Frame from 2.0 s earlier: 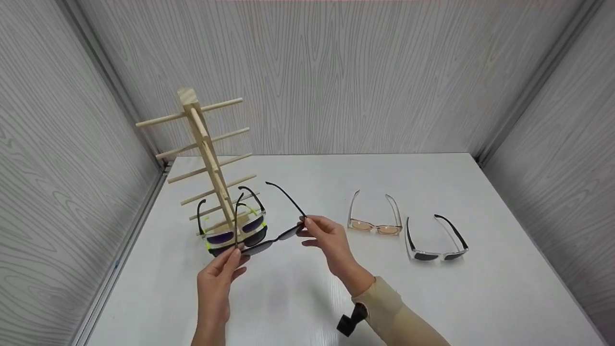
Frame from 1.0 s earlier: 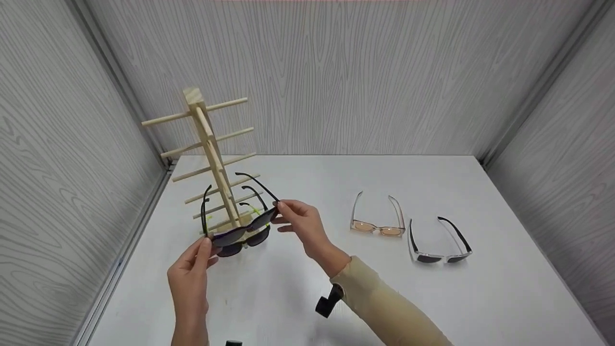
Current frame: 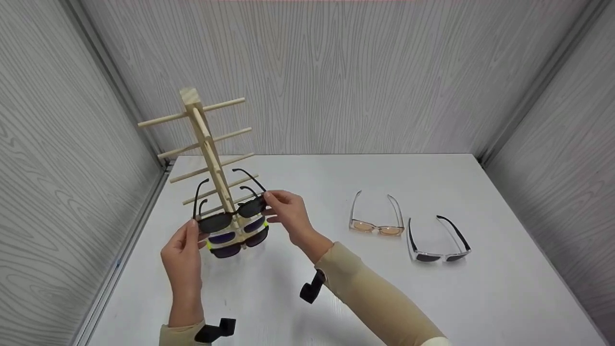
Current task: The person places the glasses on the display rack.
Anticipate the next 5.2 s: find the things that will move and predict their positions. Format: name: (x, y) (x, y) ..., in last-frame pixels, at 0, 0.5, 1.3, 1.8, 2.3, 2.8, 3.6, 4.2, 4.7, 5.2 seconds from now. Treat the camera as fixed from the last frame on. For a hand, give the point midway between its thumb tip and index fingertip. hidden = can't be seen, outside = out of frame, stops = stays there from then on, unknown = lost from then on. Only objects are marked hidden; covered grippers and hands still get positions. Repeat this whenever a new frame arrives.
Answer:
left hand: (193, 215) (192, 217) (190, 222) (203, 236) (230, 248) (244, 255) (253, 259) (269, 257) (296, 244) (320, 239)
right hand: (259, 191) (258, 194) (264, 200) (272, 211) (290, 226) (304, 235) (315, 243) (339, 242) (363, 239) (384, 235)

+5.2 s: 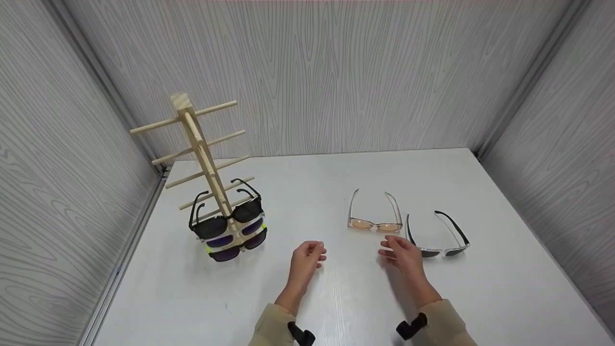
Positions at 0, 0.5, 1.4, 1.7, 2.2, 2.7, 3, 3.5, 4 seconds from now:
thin-framed glasses with orange lenses: (375, 225) (375, 225) (375, 225) (375, 226) (376, 225) (374, 225) (369, 226) (365, 228) (359, 233)
left hand: (319, 238) (333, 227) (343, 216) (343, 214) (346, 211) (345, 212) (344, 214) (336, 215) (329, 220)
right hand: (383, 232) (390, 229) (392, 224) (393, 221) (392, 217) (390, 218) (389, 220) (388, 221) (382, 223)

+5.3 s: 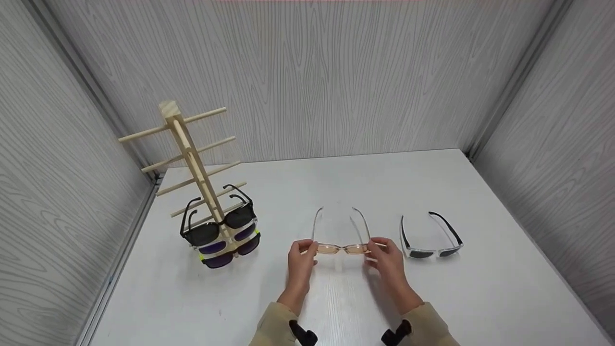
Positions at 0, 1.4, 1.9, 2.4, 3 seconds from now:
thin-framed glasses with orange lenses: (342, 248) (329, 241) (323, 230) (320, 223) (309, 217)
left hand: (311, 237) (292, 232) (285, 223) (279, 216) (265, 213)
right hand: (367, 236) (353, 223) (349, 212) (347, 203) (335, 194)

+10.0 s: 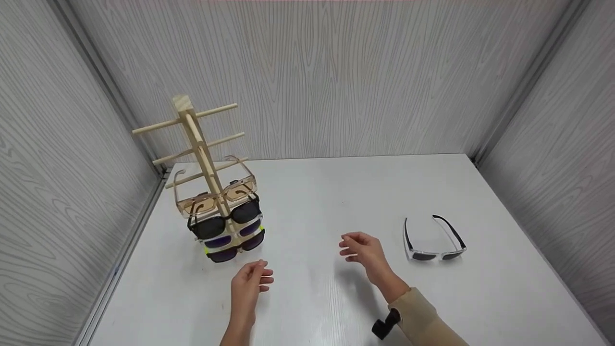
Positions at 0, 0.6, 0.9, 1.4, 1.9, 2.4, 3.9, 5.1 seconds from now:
left hand: (261, 256) (275, 251) (289, 248) (316, 244) (338, 241) (355, 239) (402, 243) (403, 244)
right hand: (339, 233) (360, 237) (369, 240) (389, 243) (411, 248) (436, 251) (463, 242) (449, 241)

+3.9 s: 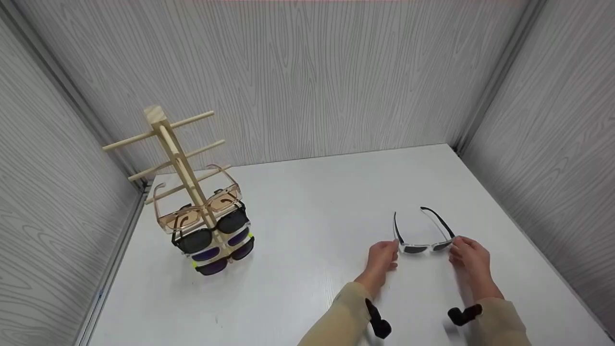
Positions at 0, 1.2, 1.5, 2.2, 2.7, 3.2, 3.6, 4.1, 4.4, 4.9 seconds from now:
silver-framed sunglasses with black arms: (430, 246) (423, 248) (418, 248) (404, 251) (395, 253) (383, 251) (370, 249) (357, 246) (349, 244) (336, 236)
left hand: (393, 238) (394, 239) (387, 236) (375, 239) (364, 240) (352, 239) (340, 235) (325, 233) (316, 231) (301, 225)
right hand: (452, 232) (438, 232) (434, 231) (425, 234) (414, 235) (403, 233) (390, 230) (376, 227) (368, 224) (356, 214)

